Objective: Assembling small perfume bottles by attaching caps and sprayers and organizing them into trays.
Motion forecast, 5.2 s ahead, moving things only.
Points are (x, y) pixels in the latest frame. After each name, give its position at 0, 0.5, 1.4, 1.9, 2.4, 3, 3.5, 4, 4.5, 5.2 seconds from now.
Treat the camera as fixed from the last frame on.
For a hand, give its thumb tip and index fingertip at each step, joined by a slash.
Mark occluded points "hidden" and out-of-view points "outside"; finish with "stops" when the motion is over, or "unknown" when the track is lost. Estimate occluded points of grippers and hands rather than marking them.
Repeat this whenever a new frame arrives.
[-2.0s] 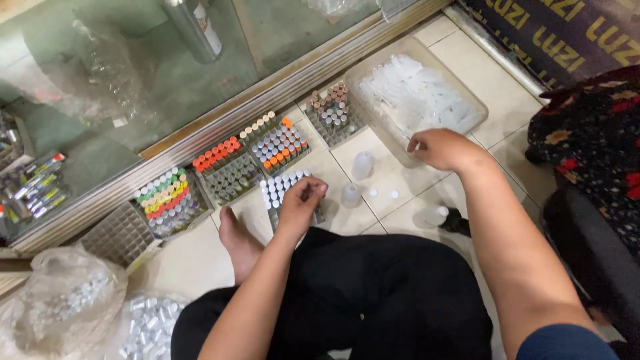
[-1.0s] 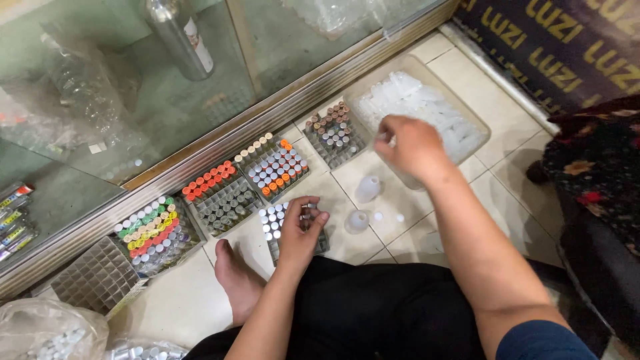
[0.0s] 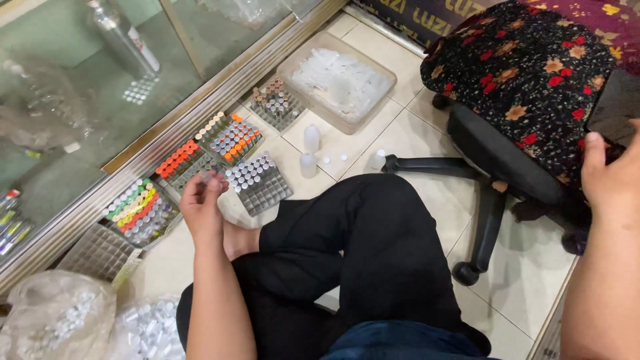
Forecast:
small clear glass vial: (209, 179) (177, 219) (201, 202) (202, 207) (245, 199) (244, 196) (244, 198) (249, 191) (260, 164) (262, 169)
translucent plastic bottle: (309, 165) (309, 165) (309, 165) (309, 165) (309, 165) (309, 165) (310, 162) (306, 153) (293, 145) (285, 152)
left hand: (215, 180)/(211, 174) (186, 219)/(182, 214) (211, 201)/(206, 197) (213, 207)/(207, 204) (255, 201)/(249, 192) (257, 194)/(249, 186) (258, 194)/(250, 187) (262, 189)/(253, 182) (271, 162)/(263, 154) (267, 169)/(270, 167)
right hand: (591, 137)/(611, 126) (630, 134)/(637, 150) (627, 159)/outside (496, 177)/(495, 177) (308, 214)/(311, 210) (318, 153)/(322, 152) (309, 170)/(309, 146) (306, 166)/(301, 148) (287, 160)/(282, 134) (280, 166)/(275, 141)

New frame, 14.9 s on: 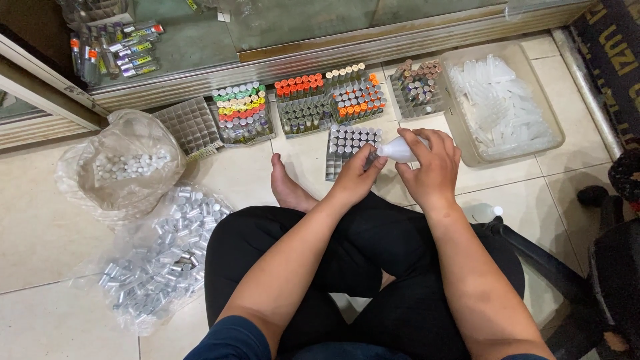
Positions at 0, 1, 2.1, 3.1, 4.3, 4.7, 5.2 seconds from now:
small clear glass vial: (372, 157) (373, 157) (398, 179) (317, 170) (172, 213) (96, 224) (88, 217)
translucent plastic bottle: (398, 149) (399, 149) (437, 161) (402, 172) hidden (403, 172) (403, 172)
left hand: (384, 155)/(379, 162) (385, 153)/(380, 160) (421, 189)/(408, 185) (338, 174)/(326, 173) (180, 213)/(189, 208) (98, 221)/(110, 216) (89, 214)/(101, 210)
right hand: (399, 163)/(400, 133) (401, 161)/(401, 133) (420, 173)/(431, 146) (398, 187)/(398, 162) (314, 194)/(318, 188) (153, 176)/(156, 173) (144, 172)/(134, 167)

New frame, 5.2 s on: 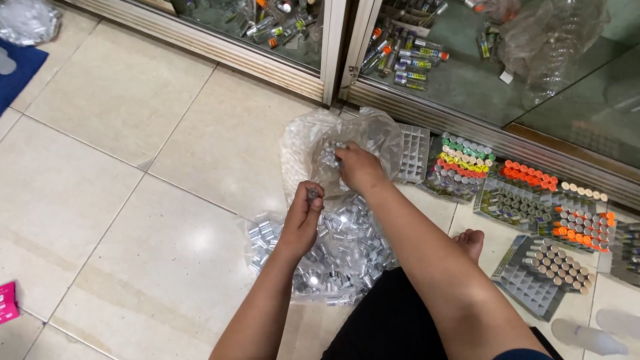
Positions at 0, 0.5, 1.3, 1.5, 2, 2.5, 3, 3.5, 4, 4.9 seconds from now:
small clear glass vial: (312, 196) (314, 195) (394, 263) (422, 297) hidden hidden hidden hidden hidden (366, 296)
small white bottle insert: hidden (352, 149) (447, 275) (441, 315) hidden hidden hidden hidden hidden (369, 288)
left hand: (316, 195)/(323, 196) (319, 196)/(325, 197) (402, 265)/(407, 268) (433, 303)/(434, 302) (474, 355)/(480, 352) outside outside outside/(467, 353) (456, 345)/(453, 341) (376, 301)/(377, 290)
right hand: (344, 169)/(336, 158) (354, 150)/(351, 145) (450, 278)/(445, 278) (455, 319)/(449, 297) (474, 346)/(476, 348) outside outside (437, 337)/(443, 338) (440, 342)/(442, 344) (401, 330)/(416, 277)

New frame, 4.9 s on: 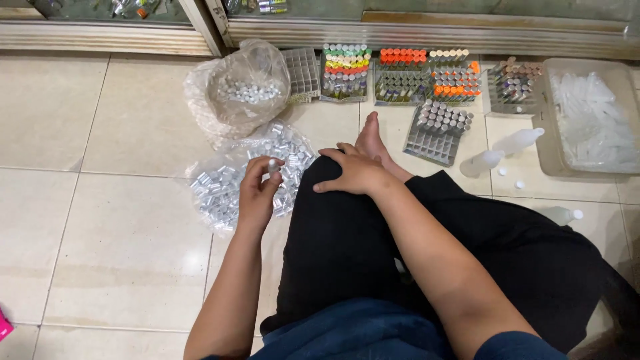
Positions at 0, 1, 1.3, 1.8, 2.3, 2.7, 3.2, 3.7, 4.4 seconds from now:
small clear glass vial: (272, 170) (238, 176) (237, 179) (232, 187) (240, 190) (244, 188) (292, 173) (388, 157) (427, 156)
small white bottle insert: (272, 163) (239, 172) (238, 174) (233, 182) (241, 185) (245, 183) (292, 166) hidden hidden
silver metal cap: hidden hidden hidden hidden hidden hidden (318, 159) (405, 153) (439, 150)
left hand: (279, 170)/(281, 164) (251, 177)/(244, 169) (249, 177)/(241, 169) (247, 186)/(239, 177) (254, 189)/(246, 180) (258, 188)/(250, 179) (304, 176)/(296, 161) (402, 162)/(397, 142) (432, 162)/(432, 143)
right hand: (314, 190)/(322, 154) (272, 181)/(270, 180) (272, 190)/(272, 179) (274, 192)/(281, 191) (269, 181)/(280, 185) (276, 191)/(272, 187) (322, 169)/(315, 151) (411, 149)/(400, 146) (451, 152)/(445, 142)

